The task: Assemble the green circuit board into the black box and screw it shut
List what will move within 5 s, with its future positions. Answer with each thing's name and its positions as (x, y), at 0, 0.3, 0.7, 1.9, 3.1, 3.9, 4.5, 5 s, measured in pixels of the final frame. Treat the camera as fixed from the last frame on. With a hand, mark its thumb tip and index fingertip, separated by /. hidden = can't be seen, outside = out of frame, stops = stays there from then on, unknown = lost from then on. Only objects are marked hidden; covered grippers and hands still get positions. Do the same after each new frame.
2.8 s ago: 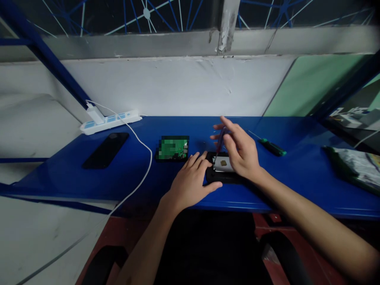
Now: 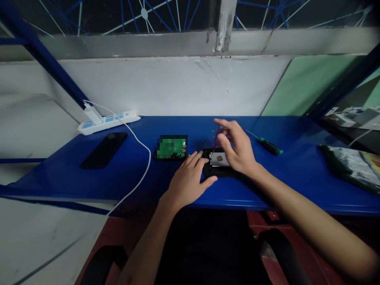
small screwdriver with clear blue and red handle: (217, 138) (216, 138) (217, 139) (215, 139) (241, 130) (247, 135) stops
black box cover with metal plate and label: (220, 162) (220, 162) (220, 162) (220, 162) (220, 162) (228, 165) (262, 163) (258, 166)
right hand: (219, 137)/(213, 120) (223, 135)/(218, 113) (223, 136)/(215, 117) (216, 137)/(213, 125) (238, 124)/(239, 116) (254, 125)/(253, 125) (252, 123)/(250, 125) (248, 126)/(247, 127)

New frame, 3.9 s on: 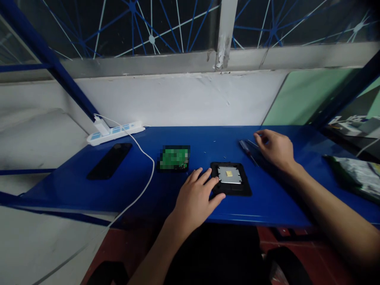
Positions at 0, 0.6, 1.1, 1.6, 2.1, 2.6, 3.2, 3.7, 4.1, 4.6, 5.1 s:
black box cover with metal plate and label: (230, 178) (261, 178) (258, 185) stops
green circuit board: (175, 158) (175, 158) (175, 158) (206, 175) (218, 167) (219, 168) (217, 167) (216, 166) stops
black box base tray: (174, 162) (174, 162) (176, 160) (206, 178) (218, 169) (220, 171) (217, 171) (217, 170) (219, 170) (220, 176) (220, 176)
left hand: (223, 194)/(218, 179) (252, 194)/(243, 179) (187, 176)/(181, 165) (223, 207)/(218, 187) (239, 192)/(231, 175) (220, 188)/(215, 152) (215, 186)/(213, 151) (213, 185)/(211, 152) (214, 185)/(209, 150) (214, 185)/(211, 149) (213, 188)/(209, 146)
right hand: (256, 135)/(255, 135) (254, 134)/(252, 136) (250, 136)/(249, 138) (249, 137)/(248, 139) (248, 138)/(247, 139) (233, 175)/(230, 158) (234, 187)/(232, 165) (232, 185)/(228, 164) (232, 184)/(231, 164) (232, 175)/(226, 156) (234, 169)/(225, 147)

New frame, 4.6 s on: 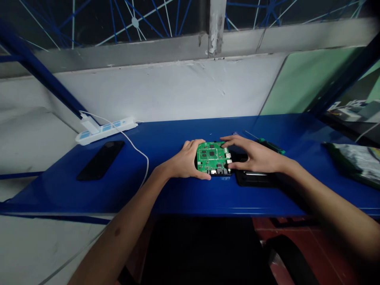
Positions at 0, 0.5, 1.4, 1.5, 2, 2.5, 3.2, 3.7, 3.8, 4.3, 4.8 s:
green circuit board: (213, 158) (213, 158) (215, 150) (215, 148) (215, 147) (215, 147) (215, 147) (220, 146) (217, 145) (216, 142) (218, 141)
left hand: (210, 180)/(207, 142) (210, 182)/(205, 140) (208, 169)/(203, 126) (208, 167)/(203, 125) (208, 166)/(205, 126) (207, 166)/(205, 128) (213, 167)/(210, 127) (220, 166)/(222, 124) (220, 167)/(217, 121) (227, 172)/(209, 117) (209, 158)/(202, 116)
right hand: (229, 168)/(222, 149) (231, 163)/(221, 140) (230, 159)/(226, 128) (227, 165)/(226, 126) (224, 167)/(224, 125) (224, 166)/(226, 123) (223, 166)/(225, 123) (224, 172)/(231, 119) (224, 176)/(232, 117) (220, 169)/(226, 122) (225, 160)/(232, 117)

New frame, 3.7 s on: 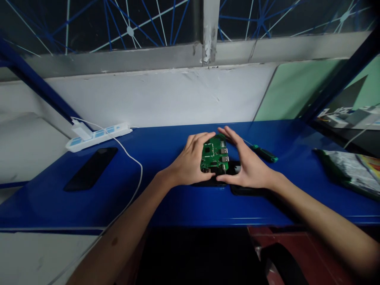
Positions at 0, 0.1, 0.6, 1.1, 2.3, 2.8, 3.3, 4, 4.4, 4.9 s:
left hand: (214, 174)/(216, 132) (215, 175)/(211, 130) (221, 181)/(203, 125) (204, 165)/(196, 124) (206, 171)/(206, 132) (208, 171)/(208, 133) (211, 174)/(217, 139) (218, 177)/(203, 127) (219, 181)/(201, 126) (212, 167)/(197, 125)
right hand: (218, 181)/(225, 128) (218, 185)/(226, 126) (215, 178)/(220, 130) (220, 168)/(226, 125) (223, 172)/(226, 126) (222, 171)/(227, 126) (218, 175)/(225, 129) (216, 189)/(221, 131) (216, 183)/(222, 129) (220, 169)/(230, 123)

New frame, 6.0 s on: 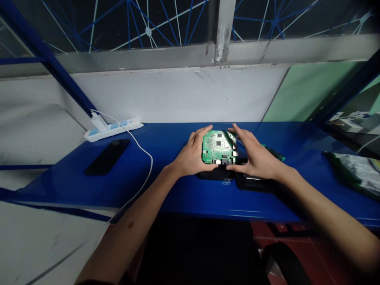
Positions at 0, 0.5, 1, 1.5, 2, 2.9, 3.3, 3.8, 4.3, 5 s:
black box cover with metal plate and label: (255, 181) (255, 181) (255, 181) (255, 181) (255, 181) (255, 181) (255, 181) (255, 181) (248, 162) (221, 147)
green circuit board: (219, 147) (220, 150) (219, 156) (215, 162) (214, 165) (214, 166) (208, 169) stops
left hand: (216, 166)/(213, 126) (213, 169)/(214, 130) (206, 187)/(204, 139) (208, 184)/(207, 142) (208, 186)/(208, 150) (209, 188)/(208, 157) (209, 185)/(209, 157) (210, 186)/(210, 154) (212, 185)/(211, 149) (214, 171)/(215, 127)
right hand: (229, 167)/(234, 123) (234, 162)/(228, 129) (234, 166)/(227, 141) (232, 170)/(225, 146) (231, 169)/(224, 148) (228, 165)/(222, 145) (247, 163)/(241, 143) (267, 195)/(251, 156) (260, 180)/(251, 138) (223, 167)/(230, 119)

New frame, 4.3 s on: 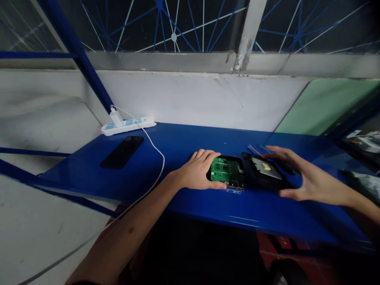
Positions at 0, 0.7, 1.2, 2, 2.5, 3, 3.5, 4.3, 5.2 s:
black box cover with metal plate and label: (265, 171) (239, 153) (230, 153) (230, 155) (237, 155) (233, 149) (233, 151) (234, 157) (233, 158)
left hand: (225, 190)/(224, 154) (227, 176)/(232, 133) (220, 174)/(223, 129) (220, 175)/(223, 135) (229, 173)/(245, 140) (235, 181)/(229, 124) (235, 180)/(223, 124) (222, 176)/(229, 133) (223, 178)/(228, 140)
right hand: (275, 191)/(268, 147) (237, 173)/(249, 127) (235, 177)/(245, 131) (238, 176)/(251, 130) (238, 178)/(252, 134) (236, 186)/(257, 129) (233, 181)/(250, 132) (239, 180)/(250, 133) (239, 181)/(250, 134)

